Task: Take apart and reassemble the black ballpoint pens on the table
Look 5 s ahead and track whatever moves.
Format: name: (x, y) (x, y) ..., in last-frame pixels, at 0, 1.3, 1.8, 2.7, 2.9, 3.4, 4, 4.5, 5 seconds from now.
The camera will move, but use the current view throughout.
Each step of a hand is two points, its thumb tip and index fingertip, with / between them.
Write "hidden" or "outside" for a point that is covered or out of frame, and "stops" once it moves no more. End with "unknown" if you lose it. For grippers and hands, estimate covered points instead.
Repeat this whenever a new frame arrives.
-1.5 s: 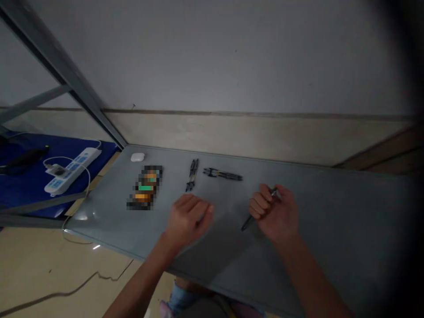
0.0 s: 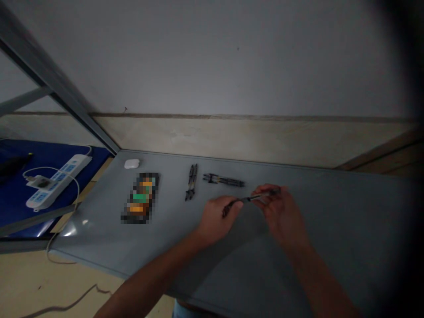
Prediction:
black ballpoint pen: (250, 198) (229, 180) (230, 181) (228, 183) (225, 184) (183, 164) (182, 175) (185, 176) (186, 175)
left hand: (242, 203)/(241, 207) (236, 198)/(234, 193) (235, 197)/(234, 193) (234, 195)/(239, 188) (230, 189)/(235, 190) (186, 168)/(188, 169) (180, 180)/(181, 178) (184, 178)/(181, 179) (188, 175)/(183, 172)
right hand: (282, 184)/(270, 189) (235, 203)/(232, 215) (234, 203)/(231, 215) (234, 203)/(230, 218) (233, 204)/(229, 218) (241, 197)/(234, 205) (242, 198)/(238, 193) (241, 199)/(235, 191) (240, 199)/(237, 195)

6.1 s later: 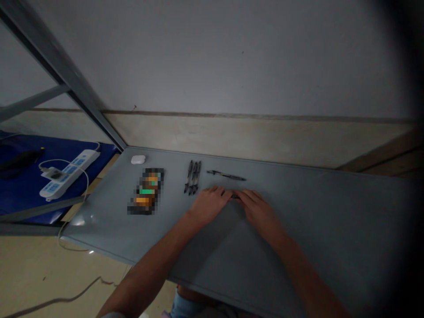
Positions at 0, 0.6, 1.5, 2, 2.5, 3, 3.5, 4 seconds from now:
black ballpoint pen: (232, 194) (234, 199) (235, 196) (235, 196) (236, 197) (236, 195) (237, 193) (222, 193)
left hand: (231, 200)/(229, 196) (234, 201)/(231, 203) (234, 200)/(233, 199) (236, 202)/(229, 197) (236, 202)/(229, 198) (235, 202)/(231, 197) (235, 196)/(219, 202) (232, 191)/(218, 202)
right hand: (239, 200)/(230, 193) (244, 203)/(233, 200) (237, 202)/(237, 195) (240, 198)/(235, 194) (243, 195)/(237, 192) (239, 197)/(233, 196) (245, 193)/(240, 190) (262, 184)/(258, 181)

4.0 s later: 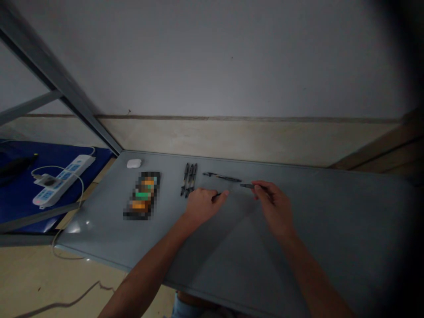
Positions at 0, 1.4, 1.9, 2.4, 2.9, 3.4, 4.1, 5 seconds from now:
black ballpoint pen: (217, 195) (223, 199) (213, 194) (208, 191) stops
black pen grip section: (252, 186) (242, 188) stops
thin pen ink refill: hidden (235, 198) (234, 193) stops
left hand: (227, 192)/(215, 203) (231, 200)/(225, 201) (223, 186)/(221, 195) (215, 183)/(217, 191) (214, 182)/(215, 193) (213, 183)/(215, 195) (215, 186)/(215, 197) (218, 185)/(214, 196)
right hand: (256, 185)/(253, 182) (237, 195)/(237, 202) (247, 189)/(249, 206) (246, 190)/(246, 204) (244, 190)/(241, 204) (243, 190)/(241, 205) (245, 189)/(242, 197) (248, 189)/(247, 204)

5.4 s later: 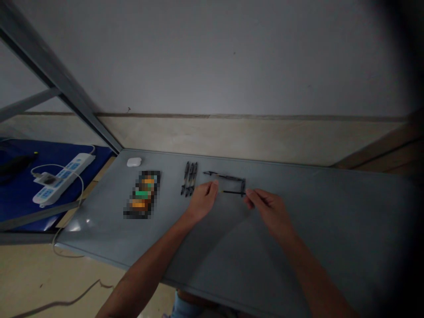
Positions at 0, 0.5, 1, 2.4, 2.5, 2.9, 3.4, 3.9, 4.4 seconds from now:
left hand: (217, 181)/(213, 196) (219, 181)/(215, 193) (220, 183)/(215, 197) (225, 185)/(222, 191) (222, 182)/(222, 192) (222, 184)/(219, 203) (227, 186)/(221, 192) (222, 183)/(216, 207) (225, 184)/(221, 190)
right hand: (247, 190)/(246, 204) (248, 190)/(256, 209) (247, 190)/(252, 204) (253, 189)/(261, 210) (252, 189)/(262, 210) (251, 189)/(259, 209) (253, 186)/(262, 210) (252, 189)/(261, 210) (252, 187)/(257, 210)

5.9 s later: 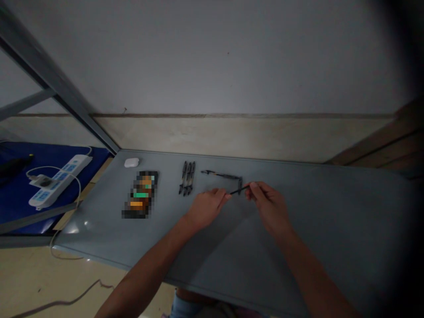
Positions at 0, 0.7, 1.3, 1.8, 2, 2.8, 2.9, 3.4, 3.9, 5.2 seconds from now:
black ballpoint pen: (223, 197) (226, 196) (223, 198) (221, 196) (222, 196) (221, 197) (221, 197) (236, 191) (236, 192) (232, 197)
black pen grip section: (240, 185) (240, 185) (240, 185) (243, 182) (246, 184) (256, 183) (257, 184) hidden hidden hidden
thin pen ink refill: (239, 190) (232, 194) hidden hidden hidden hidden hidden hidden hidden hidden
right hand: (251, 183)/(244, 186) (236, 191)/(235, 200) (237, 192)/(228, 199) (238, 190)/(238, 189) (242, 190)/(244, 190) (253, 183)/(247, 182) (255, 183)/(247, 182) (244, 189)/(239, 186) (244, 189)/(239, 188) (234, 194)/(239, 204)

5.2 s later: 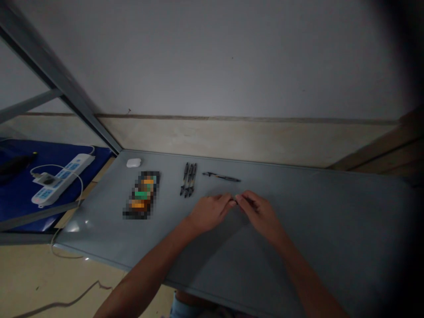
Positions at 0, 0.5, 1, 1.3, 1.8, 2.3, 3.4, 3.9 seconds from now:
black ballpoint pen: (234, 200) (235, 204) (236, 203) (238, 203) (216, 184) (236, 194) (263, 211) (262, 212)
left hand: (236, 205)/(232, 202) (239, 210)/(236, 201) (238, 207)/(236, 200) (238, 207)/(234, 203) (217, 181)/(220, 180) (232, 192)/(234, 203) (185, 172)/(177, 160) (185, 172)/(176, 161)
right hand: (236, 197)/(240, 207) (239, 196)/(243, 212) (238, 195)/(245, 211) (239, 195)/(244, 211) (225, 205)/(221, 190) (266, 187)/(251, 188) (276, 188)/(276, 205) (274, 187)/(277, 205)

